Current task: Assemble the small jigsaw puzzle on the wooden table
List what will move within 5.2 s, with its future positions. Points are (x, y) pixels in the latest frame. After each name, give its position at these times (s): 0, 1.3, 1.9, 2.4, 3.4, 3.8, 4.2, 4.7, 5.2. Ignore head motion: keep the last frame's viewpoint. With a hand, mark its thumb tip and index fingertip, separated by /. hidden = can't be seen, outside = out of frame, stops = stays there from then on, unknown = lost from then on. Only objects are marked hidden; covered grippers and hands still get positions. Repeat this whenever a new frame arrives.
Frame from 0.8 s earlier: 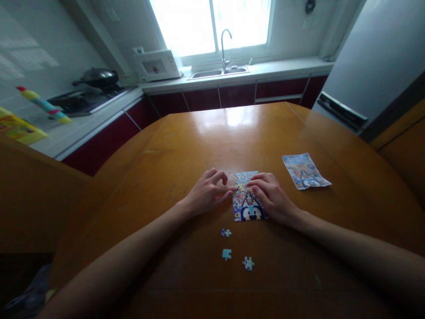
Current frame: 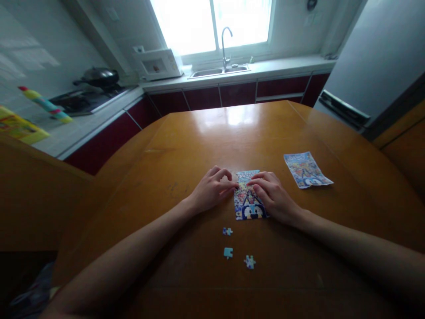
pale multicolored puzzle piece: (250, 261) (250, 261) (250, 261) (250, 261) (249, 248) (249, 230) (240, 194) (236, 192) (236, 187)
left hand: (235, 190)/(240, 188) (229, 185)/(238, 188) (224, 184)/(238, 189) (240, 206)/(243, 204) (250, 254)/(247, 241) (248, 232)/(249, 228) (238, 199)/(245, 196) (237, 196)/(237, 198) (232, 189)/(237, 185)

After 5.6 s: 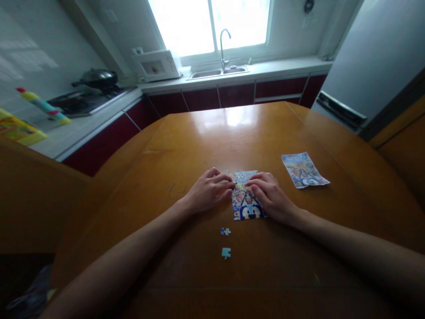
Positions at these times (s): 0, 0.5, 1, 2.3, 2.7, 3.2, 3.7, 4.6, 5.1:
blue and purple puzzle piece: (226, 231) (226, 231) (226, 231) (225, 232) (230, 200) (233, 179) (234, 178) hidden hidden
left hand: (232, 192)/(237, 187) (232, 191)/(237, 185) (231, 191)/(237, 187) (223, 181)/(231, 181) (223, 180)/(229, 179) (228, 184)/(235, 179) stops
right hand: (252, 187)/(245, 188) (252, 186)/(245, 187) (252, 186)/(245, 188) (227, 234)/(228, 235) (233, 202)/(232, 202) (236, 180)/(235, 179) (242, 179)/(234, 183) (243, 179)/(234, 182) (232, 212)/(228, 213)

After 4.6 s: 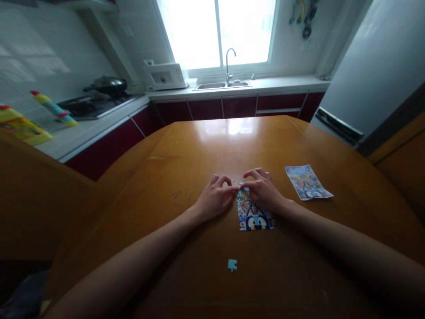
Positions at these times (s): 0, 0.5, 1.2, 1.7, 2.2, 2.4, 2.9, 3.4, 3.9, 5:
turquoise corner puzzle piece: (232, 264) (232, 264) (231, 266) (243, 186) (239, 186) (240, 184) (240, 184) (239, 184) (240, 181) hidden
left hand: (235, 194)/(241, 190) (234, 193)/(240, 190) (234, 193)/(241, 190) (235, 194)/(240, 190) (232, 195)/(241, 192) (233, 195)/(241, 191) (232, 194)/(241, 187) (232, 193)/(240, 186) (231, 192)/(238, 186) (265, 212)/(265, 192)
right hand: (249, 188)/(239, 191) (239, 222)/(235, 223) (233, 268)/(238, 267) (247, 191)/(245, 190) (241, 184)/(239, 185) (242, 183)/(239, 183) (249, 185)/(238, 188) (249, 186)/(238, 187) (250, 182)/(238, 180) (303, 205)/(302, 188)

